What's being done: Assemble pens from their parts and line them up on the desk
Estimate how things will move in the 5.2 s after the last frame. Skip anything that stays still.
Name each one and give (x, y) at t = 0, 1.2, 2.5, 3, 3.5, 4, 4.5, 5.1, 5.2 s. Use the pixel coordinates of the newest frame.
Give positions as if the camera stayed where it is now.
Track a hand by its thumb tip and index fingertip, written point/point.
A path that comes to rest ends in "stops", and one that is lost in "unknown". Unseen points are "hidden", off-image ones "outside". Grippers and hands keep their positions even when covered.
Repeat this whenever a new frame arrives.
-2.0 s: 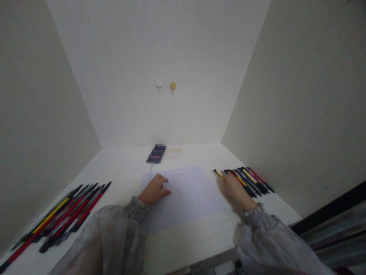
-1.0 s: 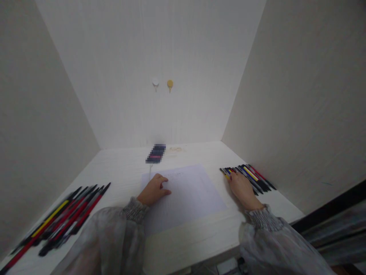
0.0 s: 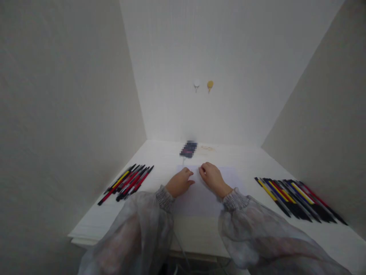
red pen barrel: (138, 184) hidden (212, 162) (209, 163) (211, 168) (210, 166) (207, 166) (206, 171) (205, 171)
black pen grip and tip: (150, 170) (160, 164) (200, 172) (199, 177) (195, 169) (193, 167) (189, 164) (191, 167) (191, 167)
left hand: (194, 181)/(195, 175) (160, 164)/(157, 166) (203, 176)/(200, 174) (201, 179)/(199, 180) (194, 171)/(196, 170) (192, 170)/(191, 165) (187, 162)/(186, 169) (189, 164)/(187, 168) (189, 164)/(187, 166)
right hand: (201, 168)/(203, 171) (200, 174)/(201, 178) (210, 160)/(211, 162) (203, 166)/(204, 170) (202, 169)/(202, 168) (208, 162)/(208, 165) (208, 166)/(208, 164) (208, 165)/(208, 168) (208, 165)/(208, 171)

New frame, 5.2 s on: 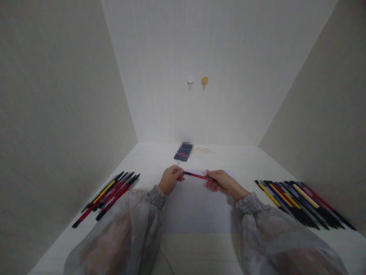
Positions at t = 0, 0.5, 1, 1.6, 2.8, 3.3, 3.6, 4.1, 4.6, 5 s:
red pen barrel: (203, 177) (204, 177) (203, 175) (204, 175) (228, 175) (234, 171) (233, 176) (236, 182) stops
black pen grip and tip: (186, 173) (186, 172) (185, 172) (185, 172) (186, 177) (186, 178) (186, 177) (187, 178) (191, 179) (189, 186)
thin ink refill: hidden hidden hidden hidden (196, 181) (199, 182) (199, 183) (200, 185) (201, 185) (208, 183)
left hand: (185, 170)/(183, 173) (184, 170)/(182, 172) (183, 170)/(181, 172) (183, 170)/(180, 172) (182, 173)/(181, 176) (182, 173)/(182, 177) (183, 174)/(182, 177) (183, 174)/(183, 176) (187, 176)/(186, 176) (184, 180)/(188, 181)
right hand: (206, 171)/(206, 177) (206, 171)/(207, 175) (206, 170)/(206, 175) (206, 176)/(208, 175) (231, 172)/(229, 170) (236, 168)/(237, 169) (237, 175)/(237, 176) (227, 172)/(227, 176) (206, 188)/(203, 190) (212, 187)/(212, 190)

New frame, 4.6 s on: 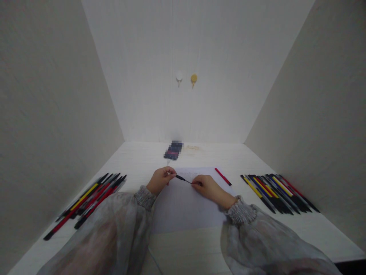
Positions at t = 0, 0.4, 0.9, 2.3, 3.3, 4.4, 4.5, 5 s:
red pen barrel: (223, 176) (223, 176) (223, 176) (223, 176) (223, 176) (218, 185) (218, 187) (212, 177)
black pen grip and tip: (180, 177) (178, 184) (182, 187) hidden (171, 191) stops
thin ink refill: (189, 183) (197, 181) (197, 181) (199, 190) stops
left hand: (175, 174)/(175, 175) (173, 179)/(177, 179) (182, 185)/(187, 183) (186, 183)/(181, 186) (173, 183)/(171, 181) (175, 179)/(173, 182) (180, 180)/(176, 183) (183, 185)/(180, 187)
right hand: (194, 185)/(192, 187) (201, 184)/(200, 187) (198, 185)/(200, 187) (197, 187)/(200, 189) (209, 183)/(206, 184) (213, 176)/(216, 179) (210, 175)/(212, 180) (200, 188)/(201, 189)

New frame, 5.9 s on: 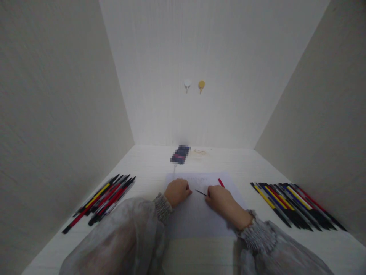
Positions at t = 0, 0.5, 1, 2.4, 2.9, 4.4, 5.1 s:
black pen grip and tip: (178, 197) (178, 197) (178, 197) (178, 197) (179, 192) (190, 177) (194, 189)
thin ink refill: (204, 194) (205, 195) (196, 192) (197, 196) (198, 190) (196, 189) (200, 189)
small metal spring: hidden hidden (190, 176) (194, 186) (195, 180) hidden hidden
left hand: (191, 191)/(188, 191) (188, 196)/(188, 195) (188, 174)/(190, 171) (195, 182)/(196, 185) (187, 179)/(180, 183) (190, 172)/(191, 177) (196, 193)/(195, 188)
right hand: (210, 197)/(210, 196) (210, 199)/(210, 198) (198, 197)/(199, 196) (196, 194)/(197, 195) (197, 192)/(199, 194) (197, 192)/(198, 195) (201, 186)/(205, 186)

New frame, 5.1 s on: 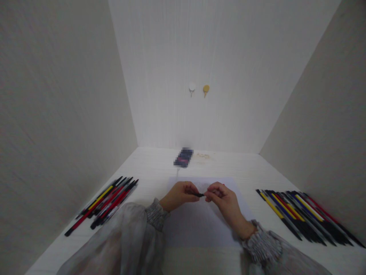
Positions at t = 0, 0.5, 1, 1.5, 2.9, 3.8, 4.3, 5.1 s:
red pen barrel: (230, 197) (230, 197) (230, 197) (230, 197) hidden hidden (228, 193) (208, 197)
black pen grip and tip: (198, 195) (196, 200) (194, 192) (192, 193) (188, 194) (189, 197) (184, 191) (184, 189)
thin ink refill: (204, 195) (203, 195) (198, 179) (195, 176) (189, 179) (190, 181) (182, 177) (182, 176)
left hand: (200, 199)/(198, 194) (203, 199)/(205, 198) (198, 189)/(197, 186) (197, 185)/(194, 183) (198, 189)/(197, 188) (203, 191)/(202, 194) (196, 185)/(194, 185) (198, 186)/(197, 186)
right hand: (205, 192)/(209, 192) (206, 193)/(208, 185) (227, 178)/(226, 179) (224, 187)/(226, 191) (214, 188)/(211, 186) (205, 193)/(204, 195) (229, 193)/(231, 194) (210, 198)/(208, 198)

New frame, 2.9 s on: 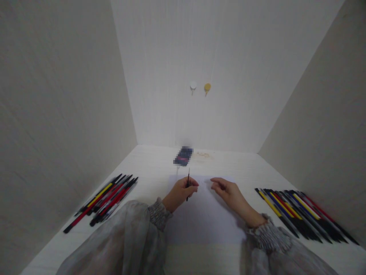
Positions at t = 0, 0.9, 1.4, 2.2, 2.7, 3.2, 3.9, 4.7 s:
red pen barrel: hidden hidden (227, 192) (208, 195) (208, 195) (208, 196) (207, 193) (212, 184)
black pen grip and tip: (188, 192) (189, 195) (184, 189) (184, 187) (184, 185) (184, 183) (185, 184) (186, 178)
left hand: (198, 188)/(197, 186) (203, 190)/(202, 193) (196, 183)/(194, 183) (197, 185)/(197, 184) (199, 186)/(198, 186) (199, 186)/(198, 185) (200, 188)/(199, 180) (189, 178)/(190, 180)
right hand: (214, 187)/(210, 184) (205, 191)/(204, 193) (228, 191)/(230, 193) (209, 196)/(208, 197) (209, 196)/(207, 196) (207, 196)/(206, 197) (208, 194)/(205, 194) (213, 186)/(211, 185)

